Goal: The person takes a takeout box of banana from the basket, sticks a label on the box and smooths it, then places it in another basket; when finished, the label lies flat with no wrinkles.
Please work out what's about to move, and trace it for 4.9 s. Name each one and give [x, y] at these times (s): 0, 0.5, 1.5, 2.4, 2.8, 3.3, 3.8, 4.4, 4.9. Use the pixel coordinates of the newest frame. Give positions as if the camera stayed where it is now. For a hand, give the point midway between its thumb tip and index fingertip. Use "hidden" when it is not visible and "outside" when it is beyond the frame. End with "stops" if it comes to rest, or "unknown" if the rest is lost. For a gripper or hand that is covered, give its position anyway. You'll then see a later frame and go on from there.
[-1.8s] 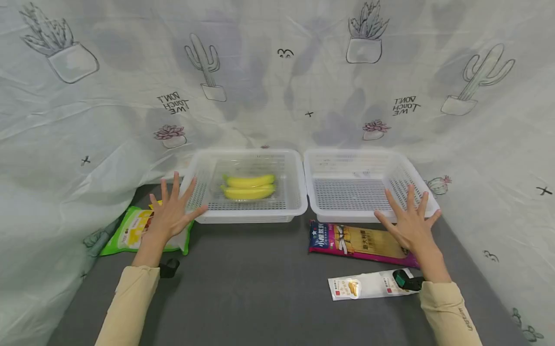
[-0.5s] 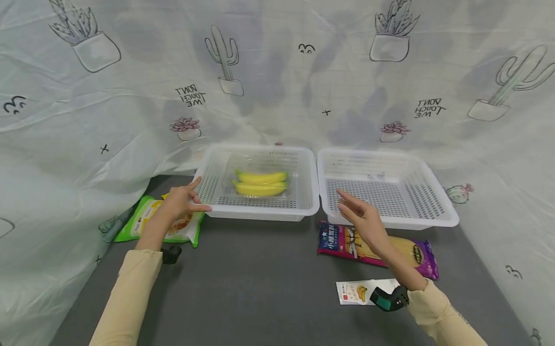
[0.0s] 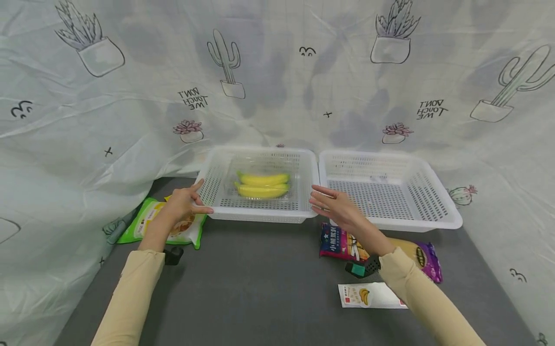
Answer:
clear plastic takeout box of bananas: [263, 184] [263, 184] [263, 183] [264, 181] [264, 185] [274, 196] [272, 223] [268, 259] [270, 268]
right hand: [311, 191] [290, 186] [274, 178] [281, 187] [287, 195] [300, 213] [308, 249] [304, 289] [304, 300]

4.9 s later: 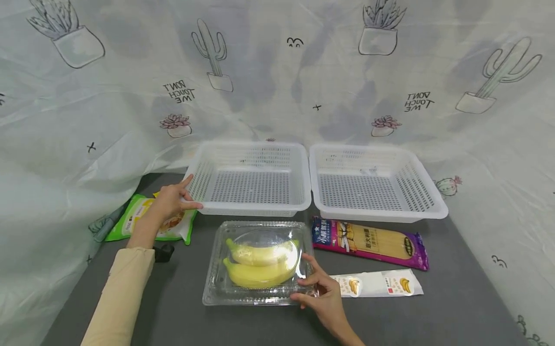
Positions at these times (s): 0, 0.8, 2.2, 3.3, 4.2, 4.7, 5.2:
clear plastic takeout box of bananas: [260, 262] [257, 255] [243, 248] stops
left hand: [194, 207] [192, 209] [193, 210] [200, 202] [295, 268] [347, 299] [344, 292]
right hand: [293, 293] [286, 282] [274, 271] [317, 257] [371, 279] [366, 286] [365, 285]

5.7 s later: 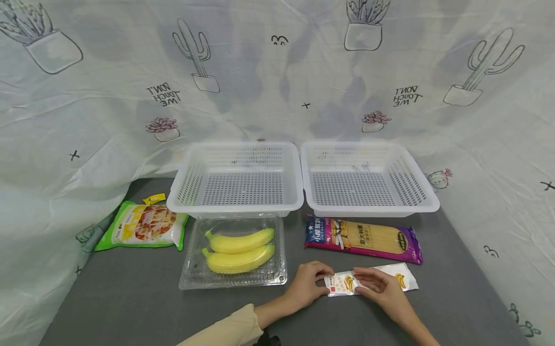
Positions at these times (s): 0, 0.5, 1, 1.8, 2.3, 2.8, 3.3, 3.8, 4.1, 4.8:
white label sticker with banana picture: [342, 284] [342, 284] [342, 284] [354, 274] [361, 261] [349, 254] [330, 247] [309, 246] [296, 247] [262, 247]
left hand: [331, 286] [329, 291] [329, 290] [329, 289] [327, 296] [258, 284] [189, 269] [193, 267] [194, 267] [202, 262]
right hand: [354, 282] [352, 286] [351, 285] [364, 275] [374, 260] [361, 253] [342, 245] [319, 242] [305, 244] [271, 244]

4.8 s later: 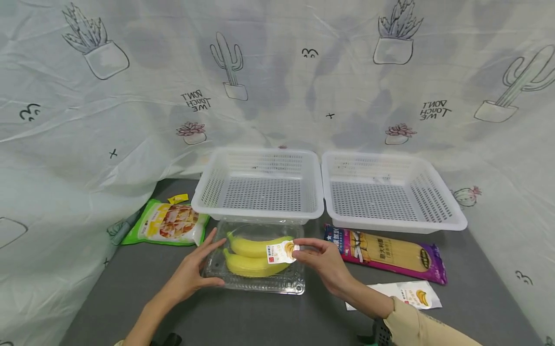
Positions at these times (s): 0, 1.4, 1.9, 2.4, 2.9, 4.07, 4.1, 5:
white label sticker with banana picture: [283, 252] [268, 245] [262, 244] [262, 247] [262, 247] [259, 251] [260, 251] [263, 248]
right hand: [290, 250] [267, 235] [260, 237] [257, 241] [256, 241] [250, 249] [250, 250] [301, 256]

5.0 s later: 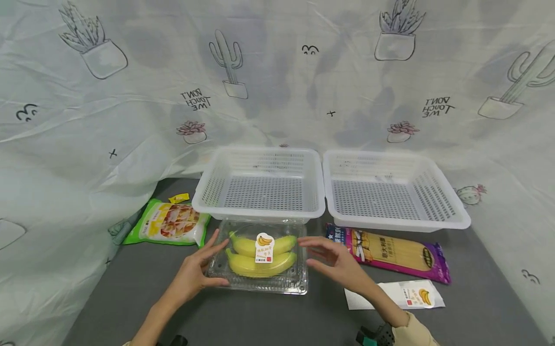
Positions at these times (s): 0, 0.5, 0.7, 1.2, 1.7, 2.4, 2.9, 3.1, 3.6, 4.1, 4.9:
clear plastic takeout box of bananas: [260, 256] [260, 256] [260, 256] [260, 256] [263, 258] [291, 241] [311, 224] [320, 218] [338, 206] [361, 202] [389, 193]
white label sticker with banana picture: [265, 248] [265, 248] [265, 248] [266, 249] [271, 249] [299, 232] [320, 213] [328, 207] [346, 196] [369, 191] [399, 181]
left hand: [225, 263] [224, 263] [224, 263] [225, 267] [224, 276] [246, 261] [270, 240] [279, 232] [300, 218] [325, 210] [360, 196]
right hand: [302, 256] [394, 234] [422, 227] [448, 224] [451, 228] stops

